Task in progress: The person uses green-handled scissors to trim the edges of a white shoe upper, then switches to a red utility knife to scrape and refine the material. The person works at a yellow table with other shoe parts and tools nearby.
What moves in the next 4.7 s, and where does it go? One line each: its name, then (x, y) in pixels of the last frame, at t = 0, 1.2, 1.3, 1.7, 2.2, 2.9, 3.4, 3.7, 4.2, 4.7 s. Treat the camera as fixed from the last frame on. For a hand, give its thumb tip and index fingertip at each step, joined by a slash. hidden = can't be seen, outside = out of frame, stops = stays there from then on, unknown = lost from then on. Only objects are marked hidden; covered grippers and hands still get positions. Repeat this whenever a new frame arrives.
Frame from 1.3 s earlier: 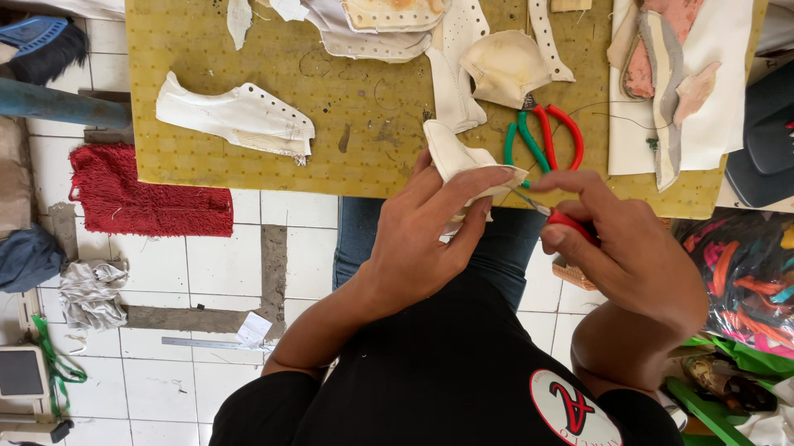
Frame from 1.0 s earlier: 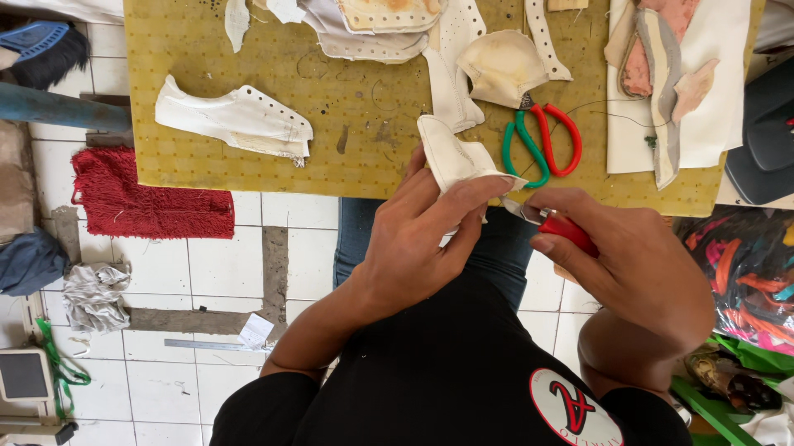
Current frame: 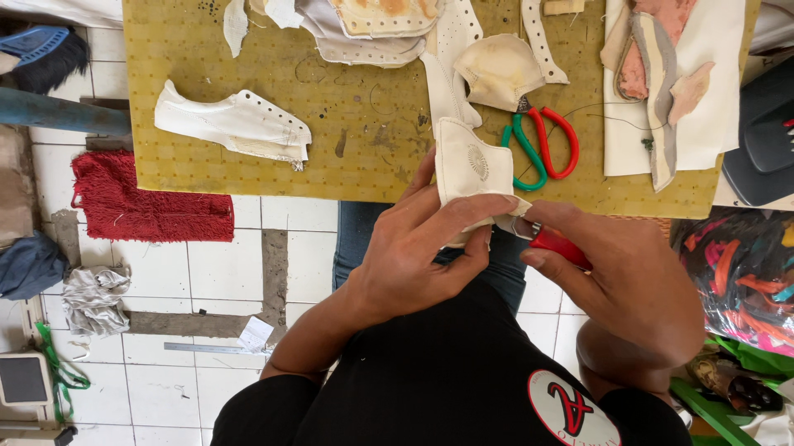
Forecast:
red utility knife: (552, 242) (539, 227) (540, 226) (541, 232) (542, 238) (534, 240) (535, 238) (532, 235) (538, 237) (528, 233)
left hand: (478, 218)/(505, 202) (484, 204)/(507, 195) (486, 204)/(508, 189) (485, 203)/(509, 183) (486, 205)/(507, 181) (480, 207)/(509, 184) (482, 209)/(505, 181) (486, 208)/(501, 178) (490, 216)/(513, 184) (485, 212)/(507, 176)
right hand: (533, 256)/(522, 210) (538, 237)/(501, 189) (540, 238)/(505, 189) (526, 243)/(509, 192) (523, 250)/(512, 199) (516, 250)/(516, 199) (511, 241)/(512, 170) (508, 244)/(518, 189) (543, 241)/(500, 199) (509, 237)/(510, 188)

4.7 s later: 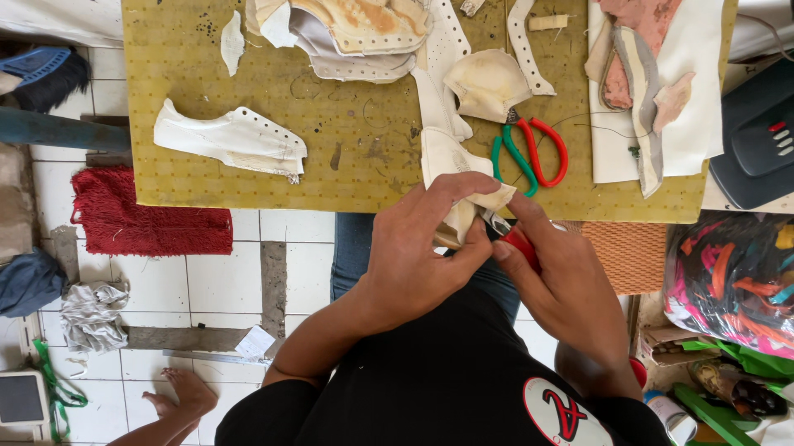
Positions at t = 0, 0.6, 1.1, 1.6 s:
white leather shoe piece: (464, 196) (469, 202) (479, 202) (521, 212)
red utility knife: (517, 242) (524, 241) (534, 239) (561, 252)
left hand: (474, 222)/(493, 187) (473, 229)/(496, 183) (486, 228)/(504, 176) (525, 239)/(548, 187)
right hand: (499, 246)/(499, 198) (529, 249)/(504, 199) (542, 250)/(511, 204) (566, 258)/(538, 206)

